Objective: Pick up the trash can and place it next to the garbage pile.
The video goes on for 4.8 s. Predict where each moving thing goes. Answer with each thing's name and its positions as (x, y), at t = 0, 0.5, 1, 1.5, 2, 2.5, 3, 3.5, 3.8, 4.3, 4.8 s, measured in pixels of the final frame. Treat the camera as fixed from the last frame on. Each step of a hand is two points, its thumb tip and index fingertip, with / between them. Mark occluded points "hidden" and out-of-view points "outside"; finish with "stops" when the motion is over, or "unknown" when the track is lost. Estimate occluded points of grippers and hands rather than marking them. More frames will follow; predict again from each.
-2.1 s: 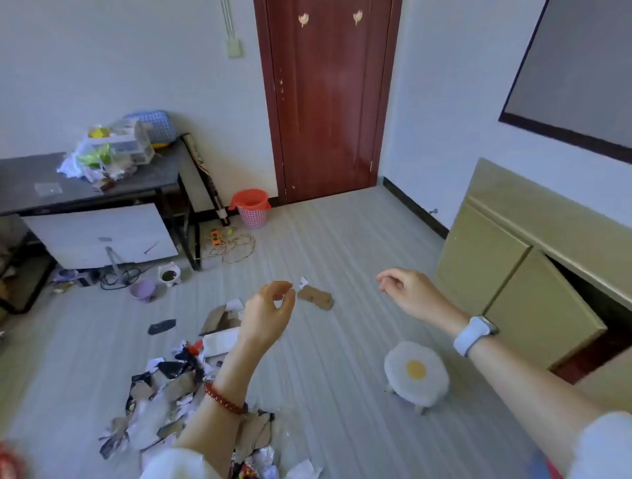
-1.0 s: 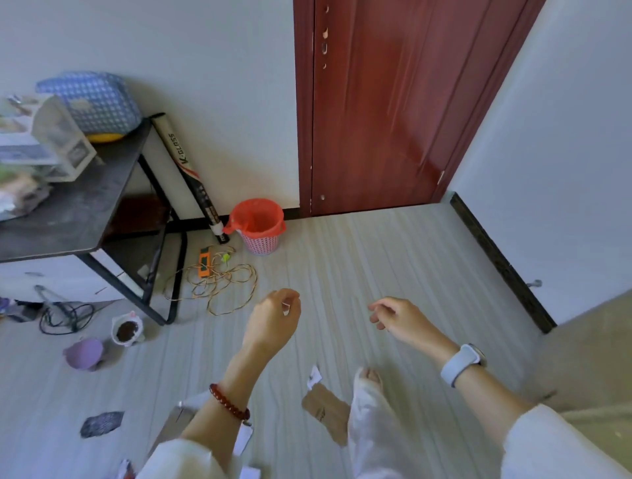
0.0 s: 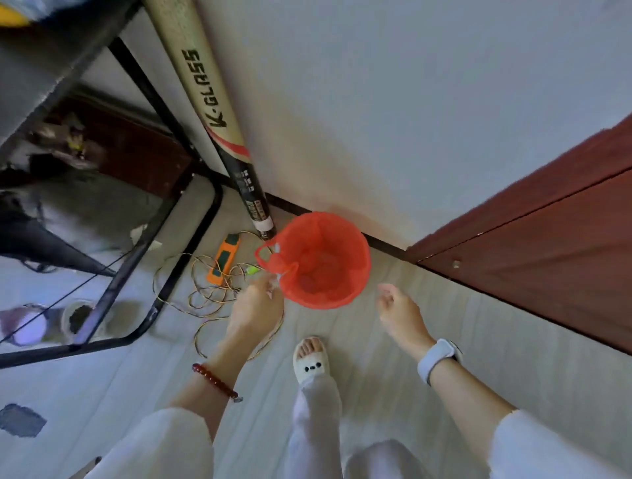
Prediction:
trash can with red bag liner: (320, 260) (320, 260) (317, 260) (287, 312) outside outside outside outside outside outside outside
left hand: (277, 281)/(276, 268) (315, 274)/(304, 254) (276, 286)/(264, 260) (237, 356)/(209, 344) outside outside unknown
right hand: (382, 297)/(376, 284) (356, 263)/(363, 238) (357, 262)/(359, 235) (331, 274)/(323, 247) (182, 448)/(146, 415) outside outside outside outside outside outside

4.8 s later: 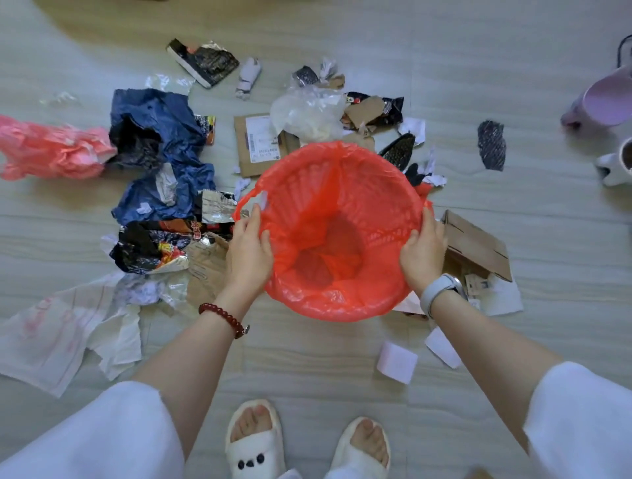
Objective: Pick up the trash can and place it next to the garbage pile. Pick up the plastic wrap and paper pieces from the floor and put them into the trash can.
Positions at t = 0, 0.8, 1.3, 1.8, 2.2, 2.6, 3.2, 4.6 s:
clear plastic wrap: (183, 291) (183, 291) (183, 291) (214, 348) (179, 335) (175, 348) (188, 263) (327, 255)
left hand: (265, 228)/(256, 196) (220, 364)/(200, 325) (230, 375)/(220, 330) (206, 356)/(207, 352) (168, 318)/(167, 301) (179, 323)/(175, 317) (128, 293)/(123, 258) (429, 337)/(451, 327)
right hand: (417, 232)/(427, 203) (263, 333)/(252, 315) (275, 318)/(269, 288) (278, 326)/(263, 315) (234, 301)/(237, 303) (196, 304)/(197, 299) (216, 225)/(215, 241) (487, 323)/(479, 312)

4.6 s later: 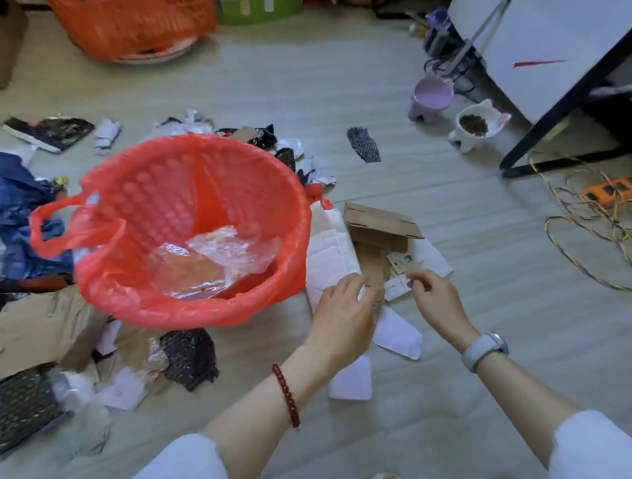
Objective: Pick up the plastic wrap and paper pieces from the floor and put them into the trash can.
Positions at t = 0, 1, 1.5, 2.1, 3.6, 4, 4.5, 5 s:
trash can with red bag liner: (193, 232) (193, 232) (193, 232) (193, 232) (251, 228) (253, 230) (249, 182) (272, 171)
white padded paper sheet: (331, 257) (320, 264) (327, 274) (372, 243) (199, 176) stops
white paper slips with translucent pouch: (417, 267) (417, 279) (419, 283) (455, 271) (212, 279) (228, 213) stops
left hand: (358, 314)/(375, 291) (323, 304)/(324, 270) (327, 310)/(333, 283) (352, 286)/(367, 251) (117, 231)/(110, 177) (111, 223)/(111, 175) (145, 196)/(128, 158) (91, 318)/(94, 304)
right hand: (416, 281)/(405, 275) (411, 320)/(404, 310) (392, 291)/(404, 269) (447, 286)/(448, 258) (220, 296)/(209, 266) (207, 265)/(211, 245) (209, 247)/(210, 232) (175, 334)/(177, 326)

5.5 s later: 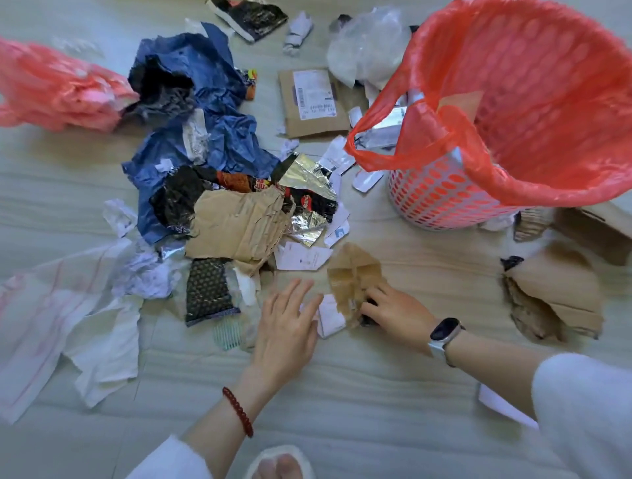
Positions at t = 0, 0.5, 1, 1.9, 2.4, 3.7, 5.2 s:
brown paper and black bubble wrap scraps: (355, 284) (352, 315) (384, 318) (371, 289) (420, 269) (490, 145) (490, 145)
small white paper pieces: (329, 315) (327, 306) (334, 305) (324, 311) (340, 219) hidden hidden
torn brown cardboard piece: (237, 225) (237, 225) (237, 225) (237, 225) (237, 225) (239, 224) (131, 185)
black and orange foil snack wrapper: (193, 193) (193, 193) (193, 193) (193, 193) (193, 193) (193, 193) (287, 253)
black bubble wrap strip: (209, 290) (209, 290) (209, 290) (209, 290) (209, 290) (209, 290) (228, 221)
left hand: (310, 322)/(318, 295) (338, 315)/(319, 257) (335, 321)/(335, 310) (327, 331)/(323, 312) (341, 230)/(345, 210) (274, 257)/(261, 236) (212, 240)/(210, 213)
right hand: (371, 311)/(373, 314) (361, 317)/(357, 297) (398, 323)/(389, 309) (390, 294)/(377, 279) (424, 251)/(404, 240) (343, 232)/(322, 221) (382, 244)/(341, 217)

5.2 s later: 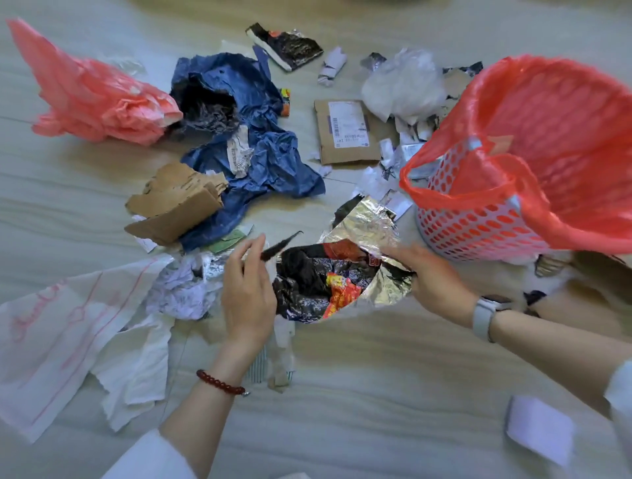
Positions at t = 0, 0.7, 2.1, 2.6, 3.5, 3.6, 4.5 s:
black and orange foil snack wrapper: (331, 279) (372, 303) (353, 262) (350, 283) (453, 232) (521, 181) outside
gold foil wrapper: (361, 225) (361, 225) (355, 224) (336, 263) (383, 203) (403, 162) outside
black bubble wrap strip: (279, 246) (337, 337) hidden hidden (374, 170) (428, 93) outside
clear zip bag with white paper: (281, 336) (281, 336) (276, 291) (288, 291) (321, 189) (344, 151) outside
left hand: (259, 262)/(258, 236) (344, 286)/(355, 259) (300, 318)/(275, 269) (288, 323)/(287, 291) (272, 200)/(307, 179) (297, 157)/(326, 137) (579, 172)/(564, 160)
right hand: (419, 274)/(378, 246) (410, 280)/(377, 253) (382, 251)/(368, 243) (382, 291)/(366, 277) (444, 206)/(409, 195) (475, 160)/(463, 136) outside

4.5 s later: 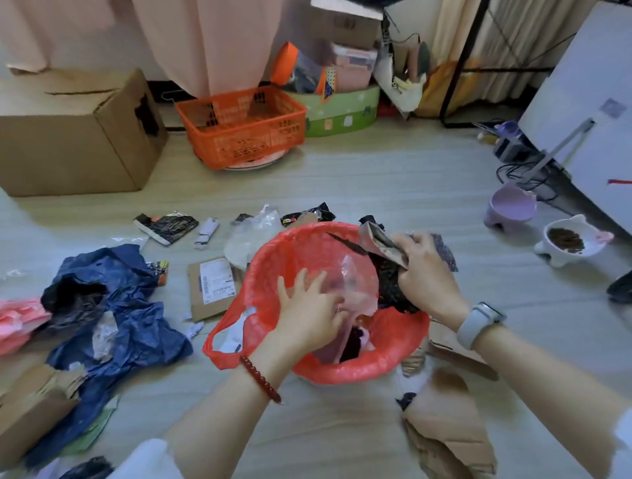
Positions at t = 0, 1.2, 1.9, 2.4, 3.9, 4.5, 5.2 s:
black and orange foil snack wrapper: (393, 277) (339, 337) hidden hidden hidden hidden hidden
gold foil wrapper: (380, 242) (311, 309) (302, 306) hidden hidden hidden hidden
crumpled white paper: outside outside outside outside (113, 470) outside outside
green striped paper scrap: outside outside outside outside (133, 464) outside outside
small black plastic scrap: (89, 469) (89, 469) (89, 469) (89, 469) (89, 469) (102, 438) outside
left hand: (344, 305)/(343, 293) (267, 282)/(257, 255) outside outside/(88, 471) outside outside outside
right hand: (408, 266)/(386, 236) (324, 292)/(308, 295) outside outside (180, 438)/(171, 448) (139, 448)/(121, 424) outside

